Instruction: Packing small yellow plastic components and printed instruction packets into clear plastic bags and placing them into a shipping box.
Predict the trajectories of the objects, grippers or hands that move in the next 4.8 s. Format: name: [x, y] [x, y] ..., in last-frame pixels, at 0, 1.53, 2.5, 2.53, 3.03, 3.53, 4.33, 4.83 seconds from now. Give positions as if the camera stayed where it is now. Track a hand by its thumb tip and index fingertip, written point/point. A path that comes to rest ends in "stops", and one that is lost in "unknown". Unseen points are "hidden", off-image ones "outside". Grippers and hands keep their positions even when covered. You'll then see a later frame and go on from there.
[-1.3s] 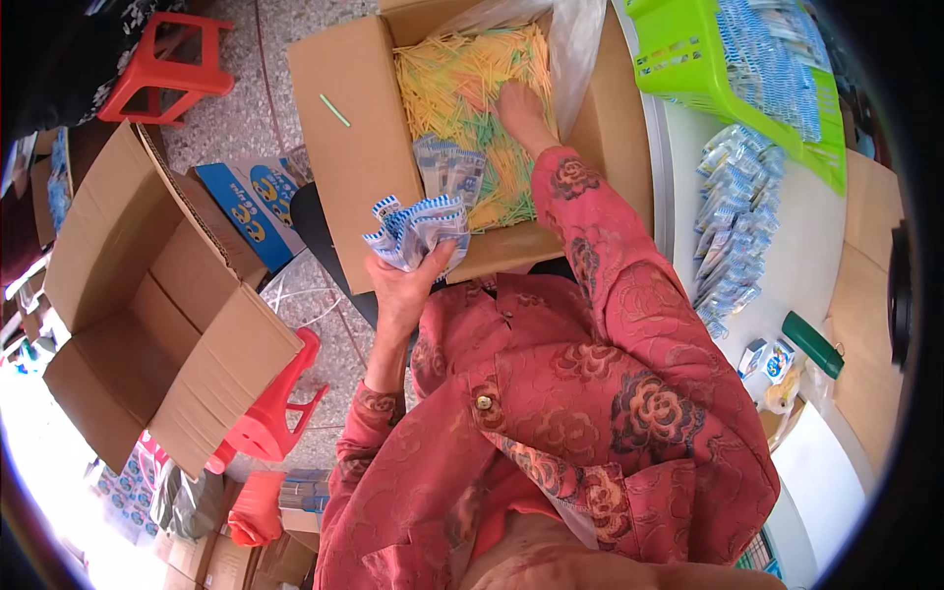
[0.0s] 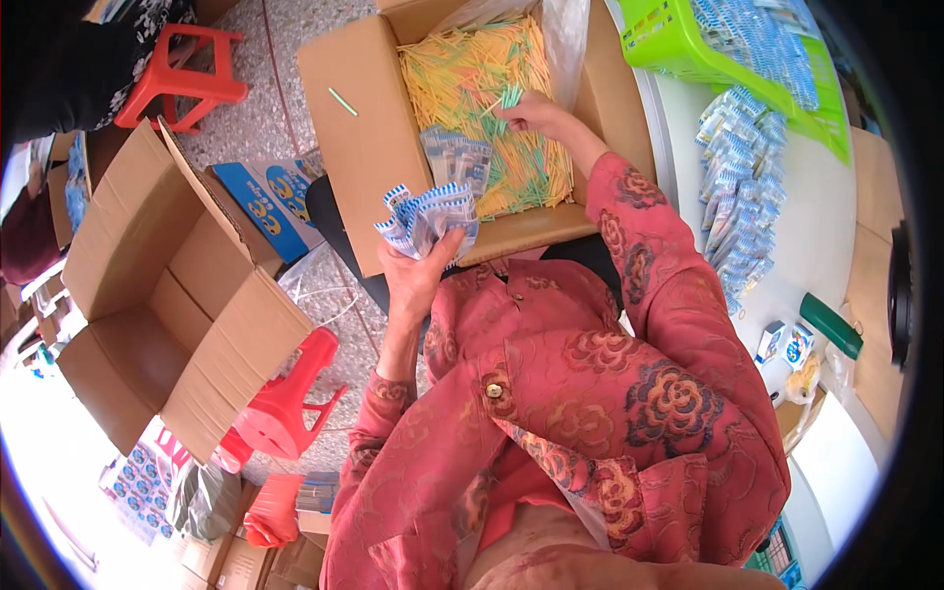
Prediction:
bundle of clear bags with blue-striped edges: [426, 221] [470, 224] [448, 215] [443, 216] [421, 222] [416, 233] [432, 235] [447, 222]
small clear bag with blue-striped edge: hidden hidden [496, 207] [495, 207] [474, 209] [471, 219] [481, 221] [495, 212]
bunch of green plastic sticks: [510, 100] [553, 217] [500, 196] [499, 196] [476, 196] [472, 208] [483, 210] [496, 202]
left hand: [457, 231]/[443, 205] [509, 241]/[498, 220] [495, 229]/[480, 204] [493, 229]/[478, 204] [475, 230]/[458, 210] [471, 241]/[454, 222] [481, 241]/[466, 221] [491, 235]/[477, 215]
right hand: [494, 112]/[499, 109] [537, 237]/[530, 224] [547, 238]/[511, 195] [552, 235]/[514, 185] [511, 167]/[498, 160] [510, 187]/[515, 182] [516, 145]/[511, 143] [569, 202]/[574, 194]

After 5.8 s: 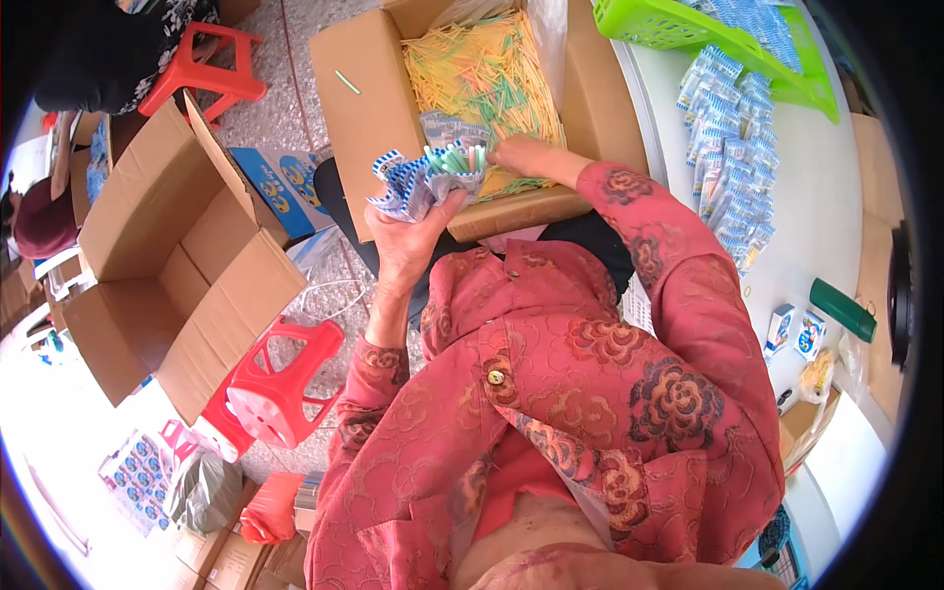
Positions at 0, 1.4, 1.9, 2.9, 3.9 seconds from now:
bundle of clear bags with blue-striped edges: [404, 186] [425, 178] [430, 171] [493, 156] [492, 185]
small clear bag with blue-striped edge: [456, 171] [476, 165] [526, 137] [744, 241] hidden
bunch of green plastic sticks: [453, 159] [471, 154] [527, 120] hidden hidden
left hand: [457, 193]/[443, 172] [479, 192]/[461, 168] [481, 191]/[454, 158] [520, 180]/[503, 141] [524, 211]/[518, 189]
right hand: [502, 164]/[500, 162] [526, 137]/[504, 114] [563, 128]/[546, 114] [767, 243]/[767, 236] [539, 189]/[541, 171]

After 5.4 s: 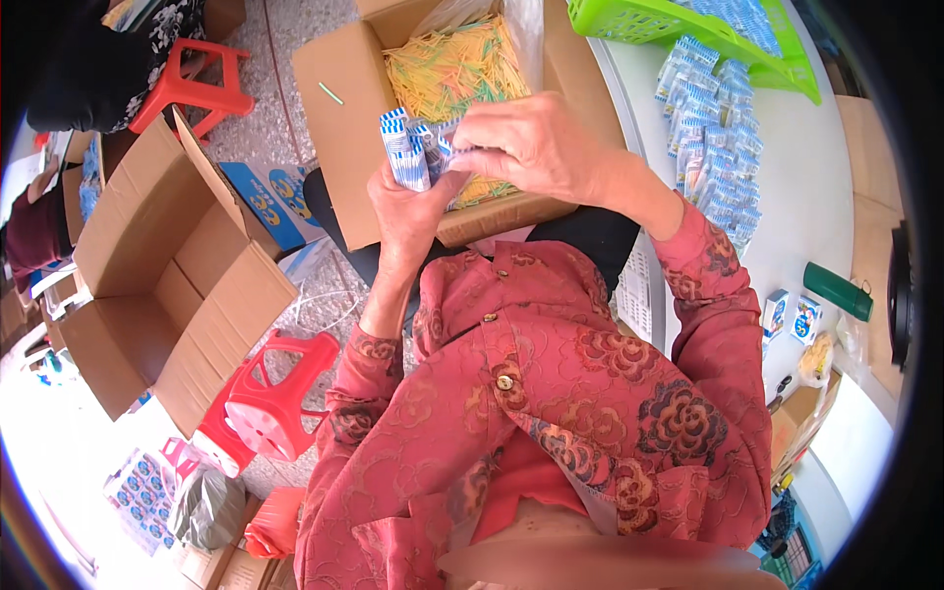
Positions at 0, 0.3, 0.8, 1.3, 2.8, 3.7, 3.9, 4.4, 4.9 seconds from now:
bundle of clear bags with blue-striped edges: [411, 152] [394, 147] [392, 180] [406, 187] [406, 196] [441, 158] [455, 163] [449, 159] [447, 155]
small clear bag with blue-striped edge: [450, 147] [436, 145] [429, 175] [442, 186] [445, 193] [479, 152] [487, 166] [495, 154] [475, 161]
bunch of green plastic sticks: hidden hidden hidden hidden [489, 165] [527, 137] [517, 147] [535, 90] [516, 164]
left hand: [459, 168]/[444, 149] [444, 159]/[429, 143] [435, 190]/[424, 181] [446, 196]/[437, 188] [450, 210]/[438, 194] [463, 176]/[451, 159] [470, 178]/[458, 162] [482, 179]/[467, 157] [489, 175]/[472, 158]
right hand: [470, 164]/[466, 151] [445, 121]/[445, 110] [493, 96]/[493, 94] [482, 101]/[485, 102] [491, 183]/[498, 179] [546, 156]/[547, 139] [536, 165]/[530, 145] [521, 132]/[515, 106] [501, 164]/[492, 153]

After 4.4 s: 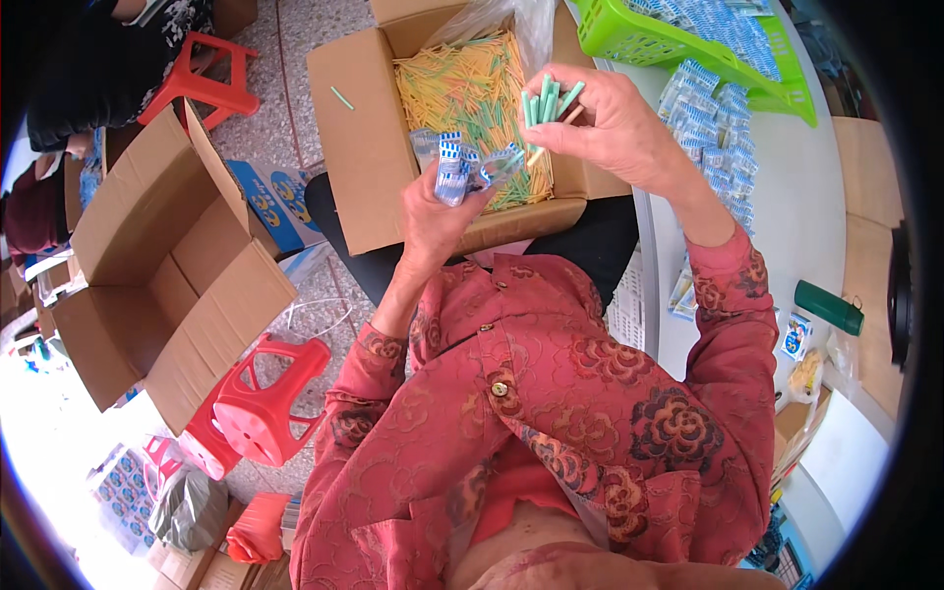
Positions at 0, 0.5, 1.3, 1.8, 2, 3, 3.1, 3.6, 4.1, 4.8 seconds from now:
bundle of clear bags with blue-striped edges: [457, 170] [455, 165] [459, 171] [455, 168] [459, 167] [404, 183] [404, 183] [420, 181] [453, 180] [451, 167]
small clear bag with blue-striped edge: [501, 167] [484, 171] [486, 177] [499, 167] [504, 165] [451, 165] [452, 165] [459, 168] [491, 172] [519, 166]
bunch of green plastic sticks: [547, 106] [525, 175] [523, 164] [507, 149] [512, 145] [444, 156] [447, 158] [460, 159] [494, 163] [585, 163]
left hand: [489, 190]/[475, 168] [495, 187]/[480, 169] [498, 194]/[483, 176] [499, 189]/[484, 166] [501, 191]/[489, 169] [445, 193]/[435, 174] [448, 195]/[437, 175] [456, 195]/[447, 172] [482, 201]/[475, 174] [492, 197]/[475, 156]
right hand: [532, 146]/[527, 121] [510, 175]/[503, 163] [506, 176]/[503, 164] [527, 117]/[504, 114] [541, 115]/[510, 109] [486, 150]/[492, 152] [485, 153]/[490, 153] [499, 128]/[503, 126] [534, 143]/[526, 134] [545, 167]/[535, 152]

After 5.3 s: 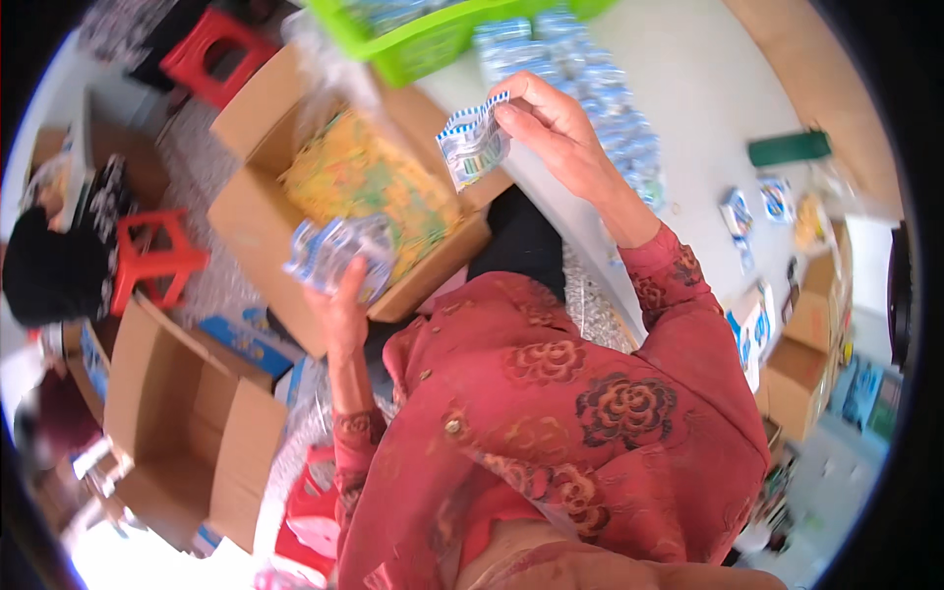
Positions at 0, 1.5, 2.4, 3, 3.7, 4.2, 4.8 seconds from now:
bundle of clear bags with blue-striped edges: [339, 254] [358, 273] [330, 274] [308, 261] [290, 272] [306, 271] [294, 298]
small clear bag with blue-striped edge: hidden hidden [349, 267] [331, 257] [320, 263] [312, 267] [311, 277]
left hand: [357, 259]/[333, 235] [390, 274]/[381, 261] [369, 274]/[355, 261] [345, 260]/[331, 249] [327, 262]/[317, 260] [340, 262]/[327, 253] [326, 285]/[307, 277]
right hand: [509, 111]/[498, 107] [382, 260]/[382, 242] [369, 254]/[354, 235] [324, 256]/[318, 235] [301, 267]/[296, 259] [304, 256]/[285, 249] [371, 178]/[373, 179]

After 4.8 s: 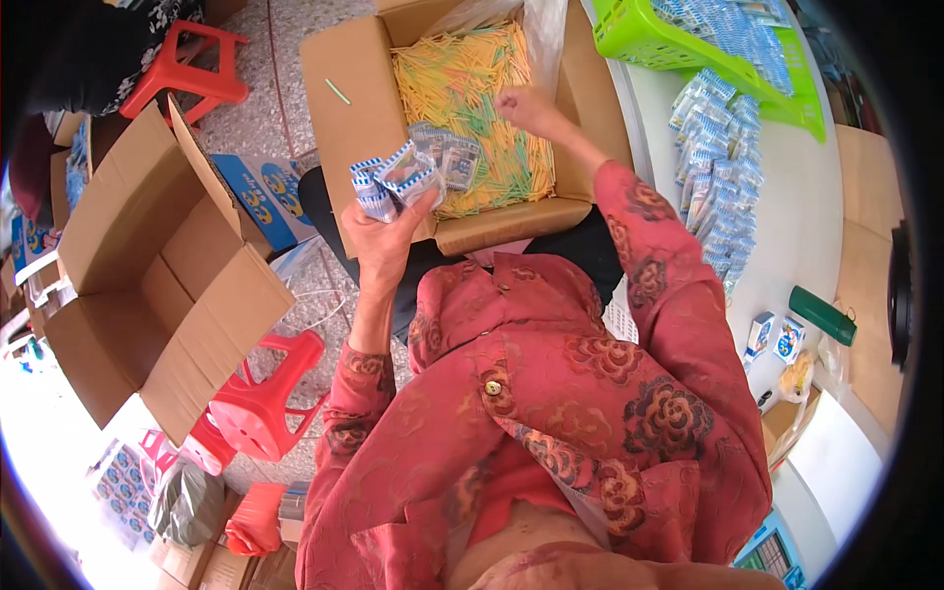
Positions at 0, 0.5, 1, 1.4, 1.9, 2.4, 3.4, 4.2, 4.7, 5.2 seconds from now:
bundle of clear bags with blue-striped edges: [379, 189] [389, 197] [386, 202] [395, 200] [405, 212] [409, 213] [456, 190] [460, 186] stops
small clear bag with blue-striped edge: [411, 177] [421, 187] [419, 191] [428, 190] [437, 200] [442, 201] [485, 193] [487, 189] [501, 186] [502, 175]
bunch of yellow plastic sticks: hidden hidden hidden hidden [500, 178] [493, 178] [534, 122] [533, 119] [527, 151] [510, 151]
left hand: [427, 195]/[405, 174] [435, 200]/[419, 180] [431, 206]/[418, 191] [437, 206]/[424, 188] [450, 218]/[436, 193] [455, 221]/[443, 197] [489, 206]/[479, 190] [481, 207]/[469, 196] [500, 202]/[492, 191] [500, 197]/[492, 182]
right hand: [492, 107]/[491, 109] [495, 136]/[499, 136] [487, 135]/[489, 133] [498, 146]/[507, 145] [490, 187]/[496, 184] [490, 201]/[494, 203] [506, 167]/[498, 155] [504, 167]/[504, 150] [516, 167]/[519, 151] [540, 133]/[521, 117]

